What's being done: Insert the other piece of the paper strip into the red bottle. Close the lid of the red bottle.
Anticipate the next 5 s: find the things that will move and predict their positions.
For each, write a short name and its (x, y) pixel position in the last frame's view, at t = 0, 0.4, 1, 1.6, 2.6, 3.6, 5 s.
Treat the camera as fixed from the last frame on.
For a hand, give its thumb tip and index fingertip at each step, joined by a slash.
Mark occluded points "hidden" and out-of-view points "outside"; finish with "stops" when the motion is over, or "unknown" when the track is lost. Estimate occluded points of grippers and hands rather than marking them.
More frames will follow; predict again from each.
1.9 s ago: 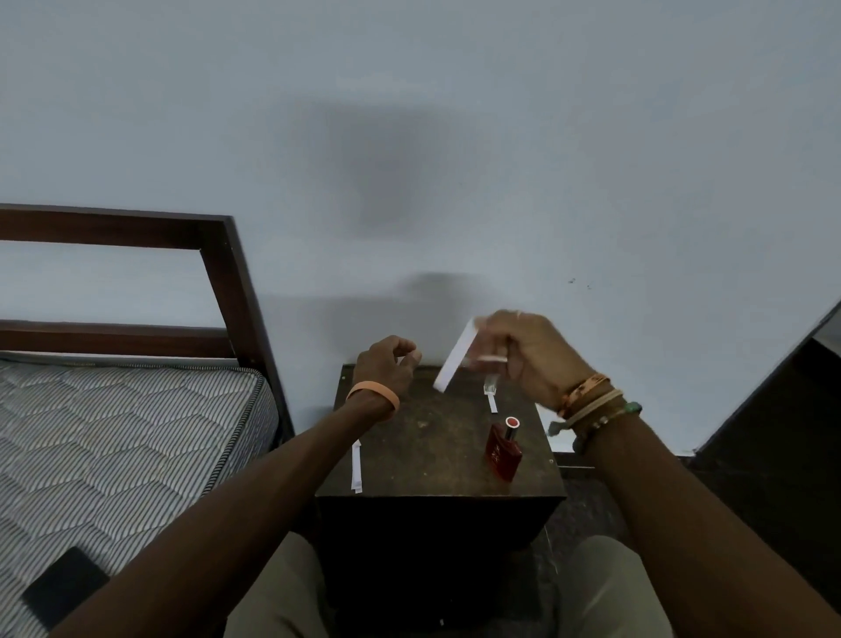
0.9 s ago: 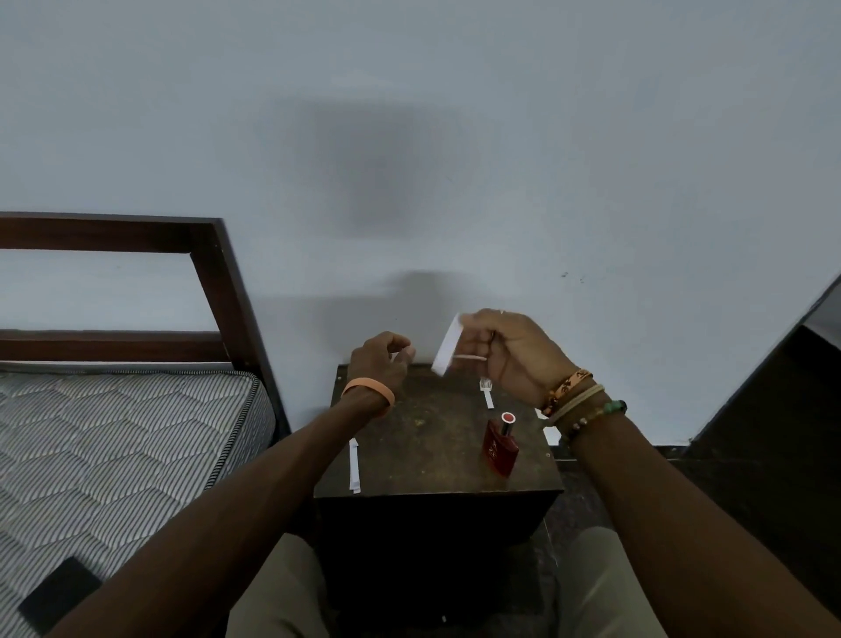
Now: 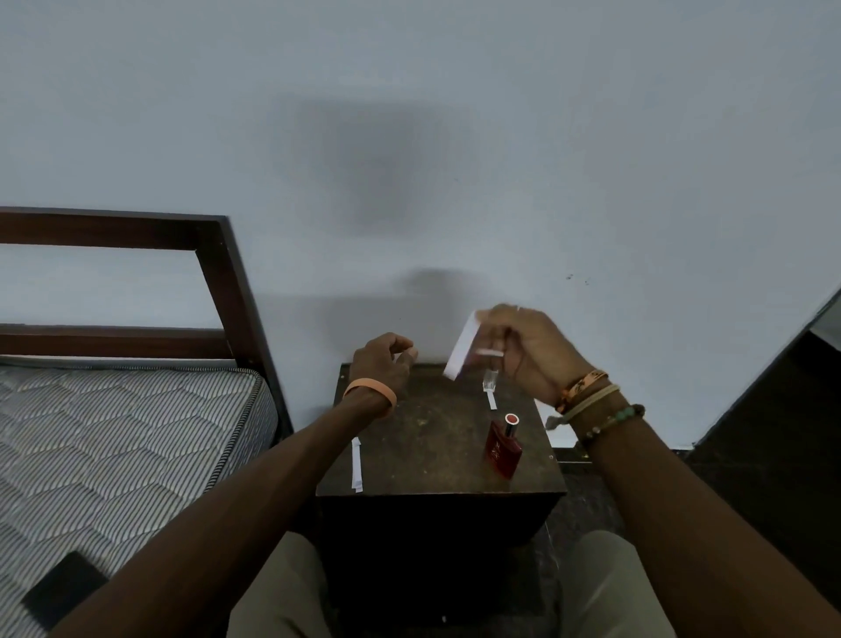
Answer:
white paper strip: (461, 347) (455, 402) (478, 336) (461, 340) (438, 408) (424, 403) (426, 396)
left hand: (411, 347)/(406, 342) (411, 352)/(407, 347) (406, 354)/(403, 349) (407, 356)/(403, 351) (413, 391)/(413, 389) (423, 387)/(421, 387) (489, 404)/(489, 394)
right hand: (473, 326)/(473, 337) (467, 374)/(476, 389) (466, 351)/(471, 364) (460, 345)/(466, 358) (438, 383)/(443, 392) (423, 382)/(426, 387) (496, 403)/(499, 382)

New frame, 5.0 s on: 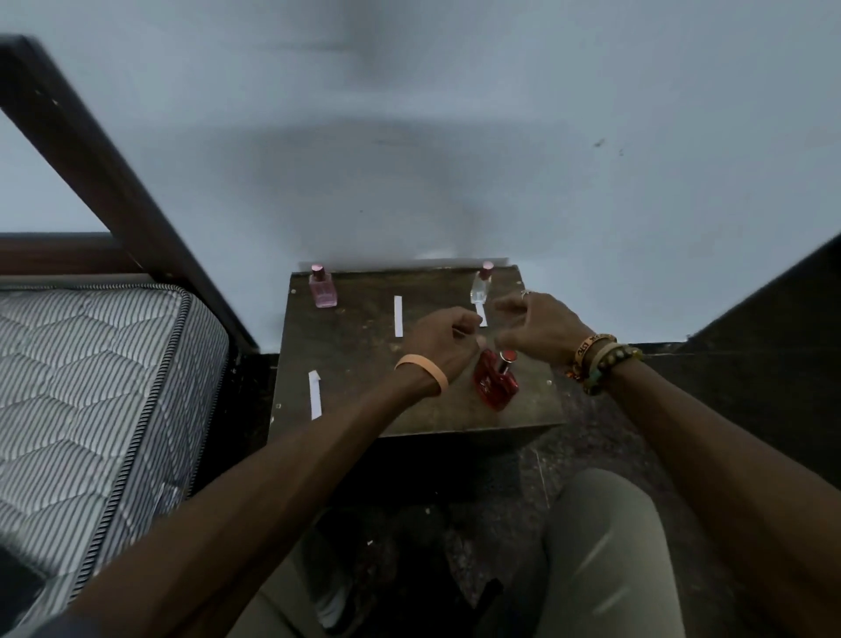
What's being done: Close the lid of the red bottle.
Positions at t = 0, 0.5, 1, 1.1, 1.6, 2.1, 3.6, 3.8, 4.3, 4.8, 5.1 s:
left hand: (480, 337)/(480, 323) (515, 355)/(507, 332) (521, 365)/(517, 349) (514, 359)/(512, 349) (510, 356)/(514, 350) (512, 358)/(520, 351) (505, 365)/(493, 361) (502, 367)/(500, 357) (504, 369)/(491, 360) (507, 370)/(502, 366) (505, 375)/(501, 365)
right hand: (491, 338)/(494, 304) (501, 399)/(527, 337) (493, 390)/(503, 389) (490, 385)/(495, 385) (488, 388)/(492, 379) (494, 385)/(500, 388) (488, 387)/(490, 379) (484, 388)/(486, 377) (487, 391)/(487, 384) (486, 390)/(489, 380) (490, 390)/(491, 379)

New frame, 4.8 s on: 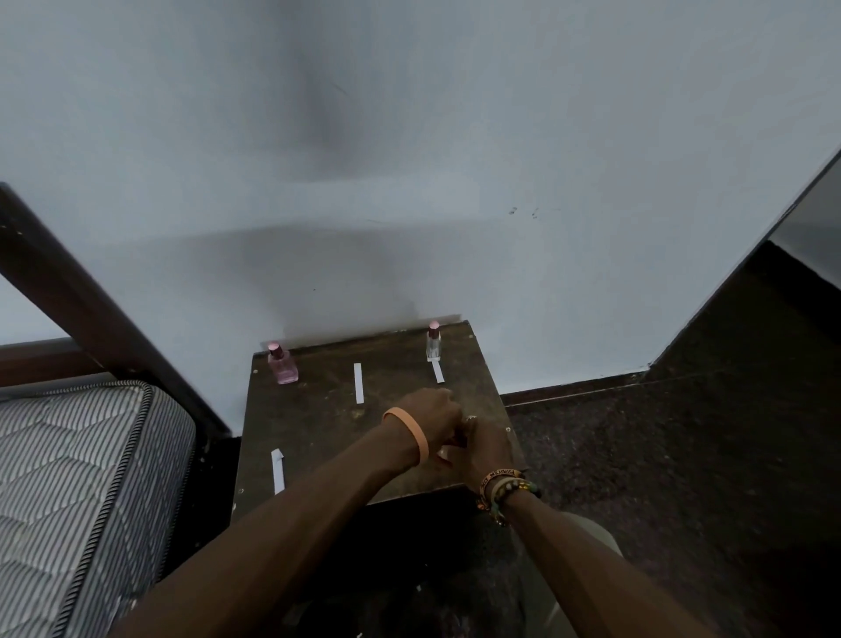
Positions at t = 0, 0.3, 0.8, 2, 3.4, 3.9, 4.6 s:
left hand: (455, 423)/(453, 419) (455, 428)/(452, 419) (452, 427)/(460, 417) (448, 426)/(440, 415) (448, 425)/(441, 418) (452, 423)/(445, 419) (448, 455)/(432, 405)

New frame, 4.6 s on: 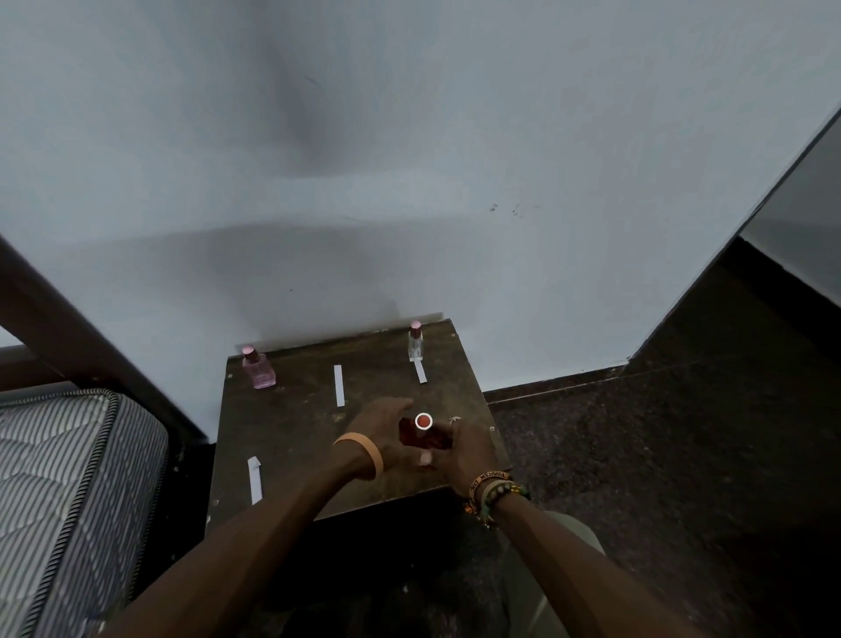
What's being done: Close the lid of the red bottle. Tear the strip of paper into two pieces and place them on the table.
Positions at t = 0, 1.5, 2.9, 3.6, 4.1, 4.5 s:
red perfume bottle: (424, 433) (352, 367) (332, 353) stops
left hand: (431, 458)/(415, 407) (327, 391)/(333, 359) (307, 377)/(304, 349) (248, 452)/(249, 456) (253, 472)/(256, 451) (260, 462)/(258, 459)
right hand: (421, 451)/(419, 427) (368, 375)/(367, 352) (347, 361)/(354, 337) (255, 461)/(258, 457) (255, 489)/(256, 486) (256, 485)/(263, 478)

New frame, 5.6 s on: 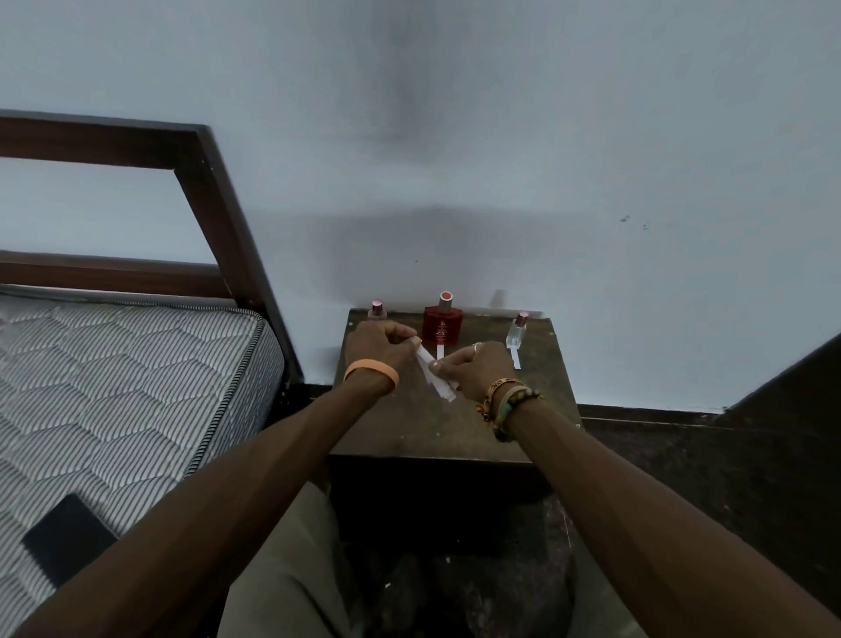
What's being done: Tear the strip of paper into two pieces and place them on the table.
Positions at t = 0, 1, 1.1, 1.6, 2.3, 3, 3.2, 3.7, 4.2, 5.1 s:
bunch of white paper strips: (435, 372) (435, 393) (444, 388) (448, 398) (397, 413) (360, 420) stops
white paper strip: hidden hidden hidden hidden (404, 405) (404, 400) (402, 405) (425, 395) (426, 390) (406, 419)
left hand: (415, 337)/(411, 332) (425, 363)/(421, 358) (424, 362)/(420, 355) (424, 367)/(422, 357) (379, 389)/(378, 385) (366, 377)/(363, 371) (404, 379)/(404, 378) (422, 372)/(420, 373) (415, 382)/(419, 378) (404, 398)/(405, 402)
right hand: (431, 364)/(438, 366) (444, 373)/(439, 387) (443, 372)/(435, 391) (427, 377)/(431, 386) (395, 379)/(390, 385) (401, 390)/(398, 388) (398, 393)/(402, 385) (426, 408)/(427, 394) (436, 407)/(433, 392) (396, 431)/(404, 420)

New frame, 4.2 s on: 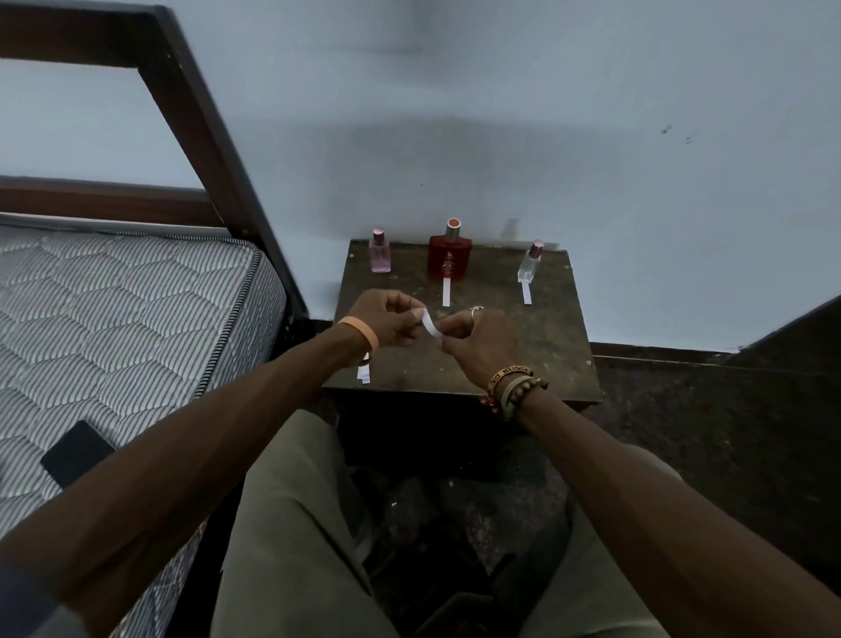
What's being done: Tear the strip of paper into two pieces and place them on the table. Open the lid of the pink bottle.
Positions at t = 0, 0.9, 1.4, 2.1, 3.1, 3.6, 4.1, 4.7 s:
white paper strip: (430, 324) (410, 353) stops
small pink perfume bottle: (380, 253) (380, 253) (380, 253) (380, 253) (384, 263) (477, 313) (490, 352) (497, 351)
left hand: (419, 316)/(423, 311) (408, 333)/(408, 337) (407, 335)/(409, 334) (391, 308)/(390, 299) (381, 259)/(380, 251) (471, 310)/(484, 301) (500, 353)/(504, 350) (500, 349)/(508, 339)
right hand: (440, 342)/(437, 326) (399, 366)/(407, 355) (395, 370)/(407, 358) (407, 354)/(413, 349) (386, 270)/(395, 248) (471, 309)/(475, 306) (488, 346)/(492, 343) (498, 351)/(496, 346)

